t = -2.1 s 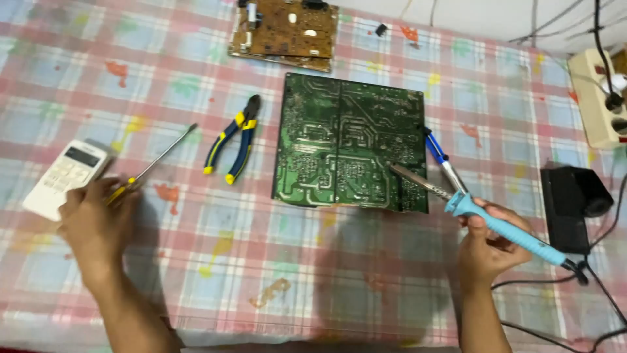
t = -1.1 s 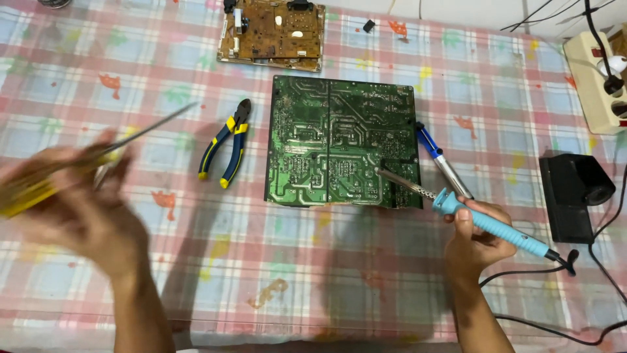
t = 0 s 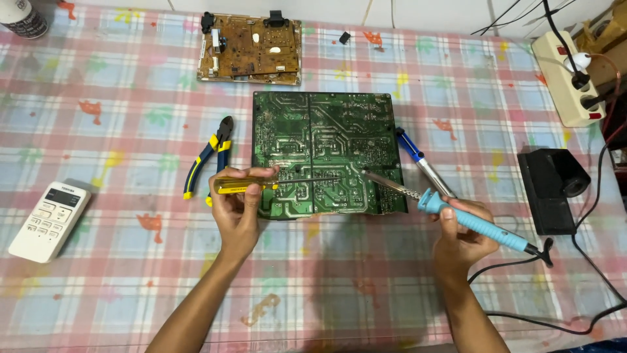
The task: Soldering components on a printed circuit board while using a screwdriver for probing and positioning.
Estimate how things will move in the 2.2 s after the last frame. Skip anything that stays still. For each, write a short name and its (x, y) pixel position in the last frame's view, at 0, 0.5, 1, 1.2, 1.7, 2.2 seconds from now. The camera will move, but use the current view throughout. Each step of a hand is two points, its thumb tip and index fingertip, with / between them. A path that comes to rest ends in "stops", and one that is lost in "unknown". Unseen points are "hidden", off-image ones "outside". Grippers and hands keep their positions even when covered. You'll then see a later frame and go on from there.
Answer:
light blue soldering iron: (446, 210) (601, 213) outside outside (612, 246) (610, 240)
right hand: (449, 205)/(452, 205) (626, 229)/outside outside outside (610, 243)/(625, 246) (504, 163)/(524, 152)

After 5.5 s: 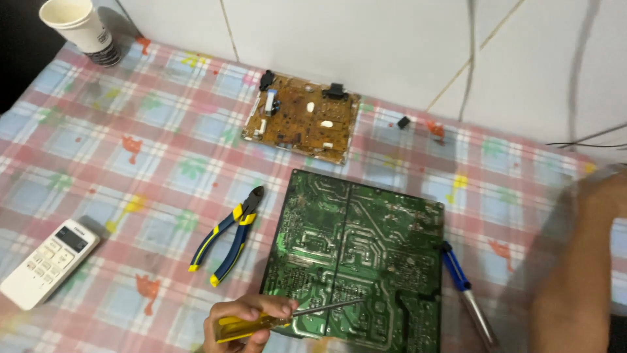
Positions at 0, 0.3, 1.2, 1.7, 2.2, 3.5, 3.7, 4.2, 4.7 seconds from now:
yellow-handled screwdriver: (291, 315) (275, 337) outside outside outside outside outside outside outside
left hand: (259, 330)/(253, 317) (245, 352)/(236, 340) outside outside outside outside outside outside outside
right hand: (579, 191)/(596, 188) (560, 178)/(567, 162) outside outside outside outside outside outside outside

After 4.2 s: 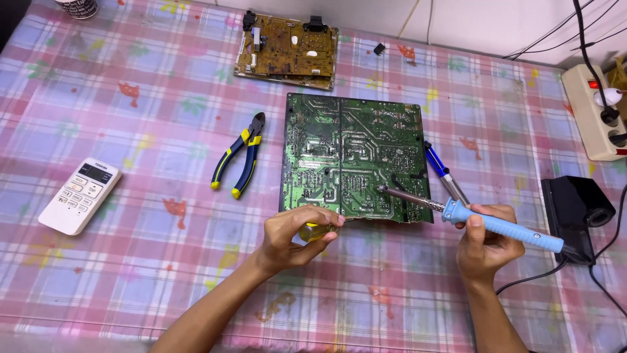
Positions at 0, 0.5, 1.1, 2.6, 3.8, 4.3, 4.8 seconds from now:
yellow-handled screwdriver: (321, 227) (318, 228) (313, 224) (330, 232) (327, 230) (324, 231) (267, 199)
light blue soldering iron: (469, 217) (466, 216) (462, 217) (457, 223) (437, 249) (427, 257) (424, 258)
left hand: (335, 235)/(327, 224) (333, 235)/(323, 224) (328, 230)/(319, 217) (345, 244)/(336, 227) (344, 241)/(333, 225) (340, 241)/(331, 225) (249, 179)/(247, 158)
right hand: (475, 213)/(474, 208) (474, 211)/(473, 207) (468, 215)/(468, 210) (465, 222)/(463, 219) (441, 248)/(448, 252) (426, 257)/(435, 258) (420, 262)/(425, 258)

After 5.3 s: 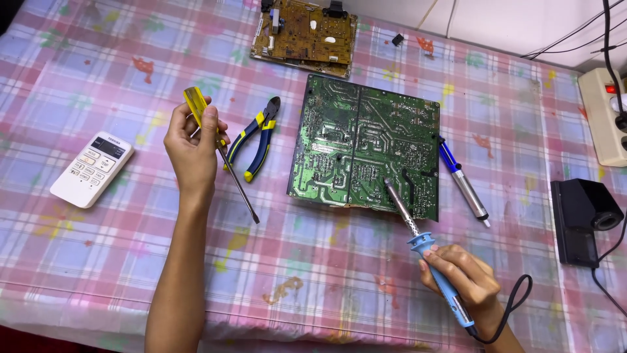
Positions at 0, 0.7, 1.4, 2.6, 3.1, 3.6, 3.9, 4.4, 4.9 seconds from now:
yellow-handled screwdriver: (221, 149) (215, 150) (212, 148) (213, 148) (214, 149) (199, 146) (205, 143) (211, 143) (211, 143)
light blue soldering iron: (427, 255) (462, 234) (471, 224) (571, 222) (605, 229) (515, 217) (493, 217) (470, 217) (475, 217)
left hand: (211, 107)/(211, 102) (205, 107)/(201, 106) (202, 108)/(198, 107) (203, 108)/(200, 108) (205, 108)/(201, 110) (173, 105)/(192, 102) (174, 104)/(194, 104) (184, 104)/(199, 103) (185, 104)/(201, 104)
right hand: (422, 257)/(426, 254) (465, 231)/(468, 230) (476, 219)/(475, 221) (588, 217)/(587, 226) outside/(620, 239) (538, 213)/(532, 220) (511, 216)/(504, 214) (478, 219)/(473, 211) (484, 217)/(478, 211)

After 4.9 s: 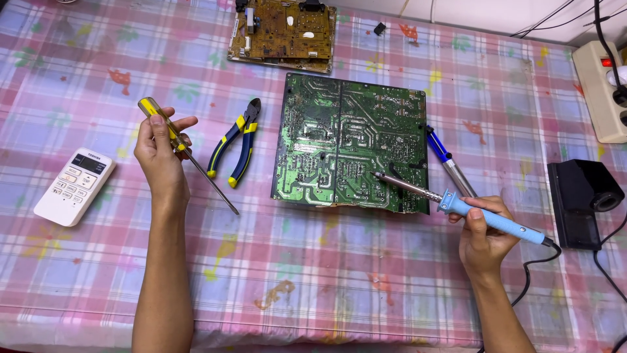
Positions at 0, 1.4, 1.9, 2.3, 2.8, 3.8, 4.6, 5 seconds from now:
yellow-handled screwdriver: (187, 153) (194, 175) (285, 148) (271, 148) (285, 149) (291, 159) (286, 157) (292, 158)
light blue soldering iron: (464, 209) (445, 226) (418, 150) (385, 144) (381, 156) (384, 182) (389, 190) (392, 195)
left hand: (155, 116)/(173, 114) (165, 178)/(147, 140) (299, 156)/(281, 142) (280, 152)/(259, 139) (296, 159)/(275, 145) (298, 169)/(281, 152) (285, 164)/(267, 146) (293, 167)/(276, 150)
right hand: (474, 208)/(468, 202) (446, 226)/(450, 223) (415, 154)/(420, 149) (378, 142)/(382, 137) (376, 152)/(378, 153) (383, 188)/(379, 190) (387, 196)/(385, 197) (389, 200)/(387, 201)

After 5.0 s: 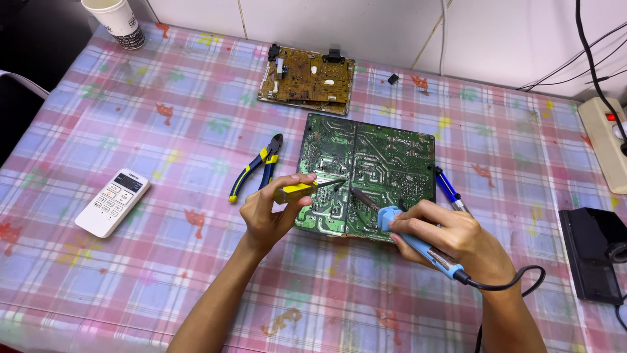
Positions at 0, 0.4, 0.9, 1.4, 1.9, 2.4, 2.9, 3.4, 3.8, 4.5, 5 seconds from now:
yellow-handled screwdriver: (312, 187) (313, 190) (307, 188) (311, 190) (316, 185) (316, 182) (316, 178) (317, 177) (311, 172) (319, 168) (303, 157)
light blue soldering iron: (401, 227) (395, 218) (397, 220) (400, 223) (416, 193) (409, 185) (409, 180) (388, 180) (387, 177) (383, 168) (375, 126)
left hand: (312, 195)/(299, 179) (312, 196)/(298, 181) (307, 196)/(292, 179) (312, 202)/(296, 182) (313, 195)/(297, 180) (316, 190)/(302, 180) (317, 188)/(304, 180) (322, 190)/(310, 185) (318, 186)/(308, 182) (322, 193)/(330, 189) (307, 175)/(308, 171)
right hand: (398, 231)/(396, 232) (395, 226)/(391, 225) (396, 228)/(391, 226) (398, 233)/(396, 228) (413, 203)/(413, 193) (407, 191)/(404, 185) (408, 187)/(406, 178) (385, 186)/(380, 179) (387, 180)/(382, 173) (381, 173)/(379, 165) (371, 127)/(372, 119)

